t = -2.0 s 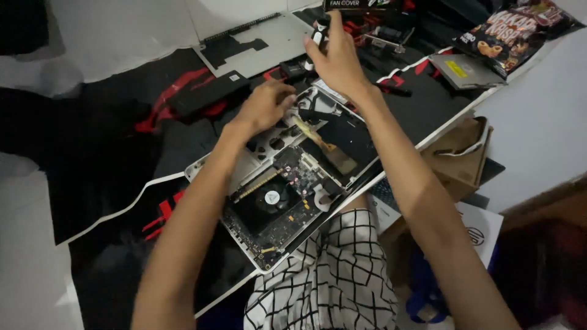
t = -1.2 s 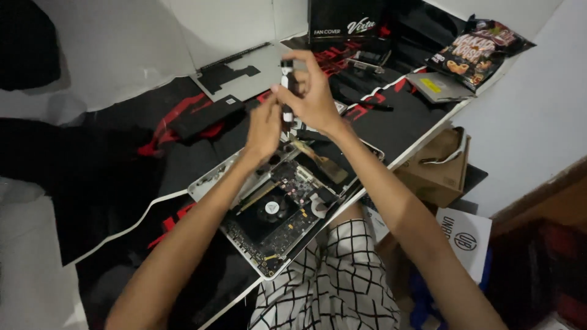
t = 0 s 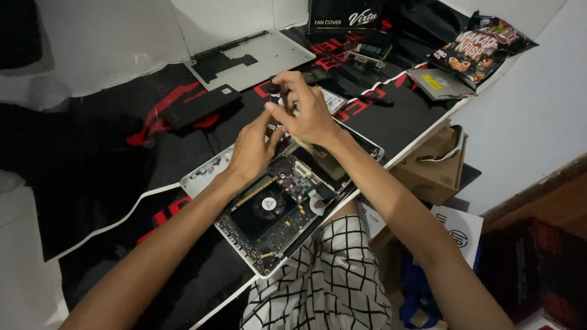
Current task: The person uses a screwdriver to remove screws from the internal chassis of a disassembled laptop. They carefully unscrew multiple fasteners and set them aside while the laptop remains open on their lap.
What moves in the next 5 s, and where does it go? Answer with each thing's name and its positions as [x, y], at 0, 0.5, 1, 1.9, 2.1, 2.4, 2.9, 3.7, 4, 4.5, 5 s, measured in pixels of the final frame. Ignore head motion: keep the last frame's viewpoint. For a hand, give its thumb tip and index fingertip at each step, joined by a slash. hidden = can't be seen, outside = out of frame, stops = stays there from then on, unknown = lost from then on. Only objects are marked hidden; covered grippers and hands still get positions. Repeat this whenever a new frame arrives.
left hand: [284, 131]/[280, 121] [280, 128]/[282, 124] [287, 129]/[287, 122] [287, 132]/[284, 126] [290, 138]/[285, 132] [288, 142]/[283, 138] [287, 133]/[281, 133] [290, 133]/[281, 129] [287, 129]/[282, 130] [288, 133]/[280, 132] [286, 136]/[279, 135]
right hand: [268, 104]/[273, 82] [271, 98]/[279, 87] [268, 106]/[276, 104] [269, 106]/[284, 101] [270, 105]/[282, 103] [270, 113]/[278, 110] [265, 112]/[284, 110] [258, 110]/[278, 112] [266, 107]/[281, 111] [260, 110]/[280, 112] [260, 114]/[278, 108]

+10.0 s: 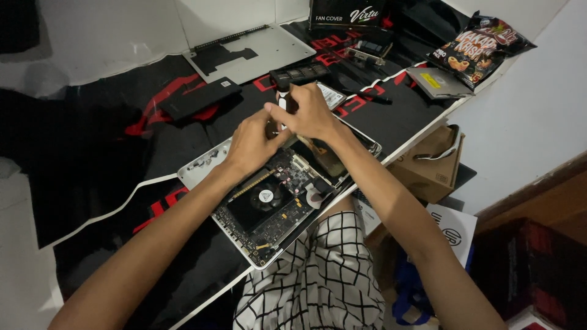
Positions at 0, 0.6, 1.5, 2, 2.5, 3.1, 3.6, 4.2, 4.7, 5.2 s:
left hand: [288, 130]/[279, 131] [287, 132]/[276, 130] [285, 128]/[284, 124] [291, 127]/[281, 125] [291, 126]/[279, 120] [287, 124]/[272, 117] [275, 119]/[271, 111] [275, 122]/[270, 113] [278, 125]/[274, 119] [282, 123]/[275, 124]

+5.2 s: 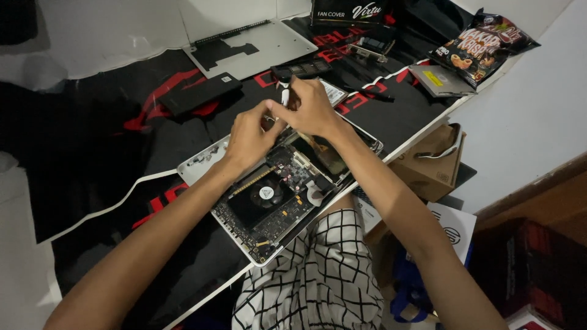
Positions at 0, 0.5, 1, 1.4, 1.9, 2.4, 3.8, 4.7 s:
black and white screwdriver: [285, 100] [280, 102] [280, 100] [280, 100] [278, 101] [282, 101] [273, 100] [292, 102]
left hand: [284, 119]/[276, 121] [285, 121]/[275, 120] [282, 118]/[275, 117] [283, 122]/[271, 118] [279, 121]/[272, 116] [284, 124]/[273, 120] [284, 121]/[274, 116] [300, 119]/[288, 122]
right hand: [270, 103]/[283, 99] [267, 104]/[280, 103] [269, 100]/[285, 106] [265, 104]/[280, 101] [261, 108]/[277, 100] [264, 105]/[281, 102] [270, 105]/[278, 98] [302, 78]/[299, 92]

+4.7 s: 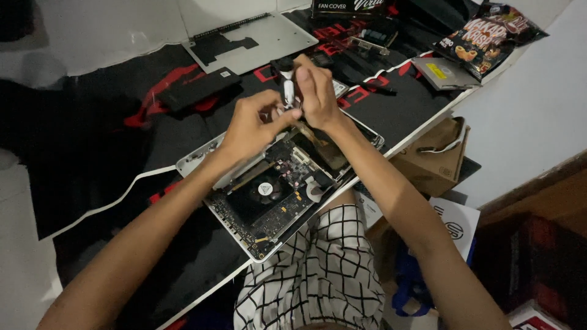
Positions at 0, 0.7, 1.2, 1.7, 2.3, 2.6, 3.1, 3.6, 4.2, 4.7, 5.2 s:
black and white screwdriver: [290, 96] [282, 100] [280, 100] [280, 101] [279, 101] [280, 100] [281, 101] [280, 100] stops
left hand: [298, 113]/[287, 117] [290, 121]/[289, 107] [289, 122]/[284, 107] [289, 122]/[285, 111] [283, 120]/[284, 116] [290, 122]/[278, 125] [283, 117]/[278, 117] [288, 120]/[277, 120] [287, 120]/[274, 118] stops
right hand: [300, 72]/[297, 86] [272, 94]/[267, 66] [270, 89]/[269, 66] [271, 93]/[268, 68] [278, 89]/[274, 68] [276, 92]/[275, 60] [280, 86]/[276, 67] [275, 89]/[279, 69] [275, 95]/[278, 72] [271, 97]/[271, 69] [275, 95]/[272, 68]

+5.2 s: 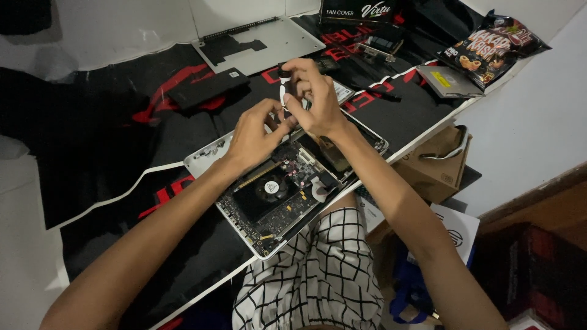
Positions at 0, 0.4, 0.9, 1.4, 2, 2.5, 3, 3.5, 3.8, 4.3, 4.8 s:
left hand: [292, 119]/[282, 120] [292, 122]/[284, 122] [292, 124]/[281, 127] [298, 128]/[282, 137] [299, 130]/[281, 138] [294, 128]/[281, 139] [295, 128]/[281, 139] [295, 128]/[283, 138] [286, 131]/[283, 137] [285, 131]/[283, 137] [290, 130]/[283, 139]
right hand: [285, 96]/[284, 70] [275, 97]/[281, 67] [278, 96]/[281, 67] [279, 92]/[280, 65] [271, 98]/[280, 66] [272, 96]/[282, 67] [270, 98]/[283, 67] [273, 94]/[283, 66] [277, 92]/[281, 66] stops

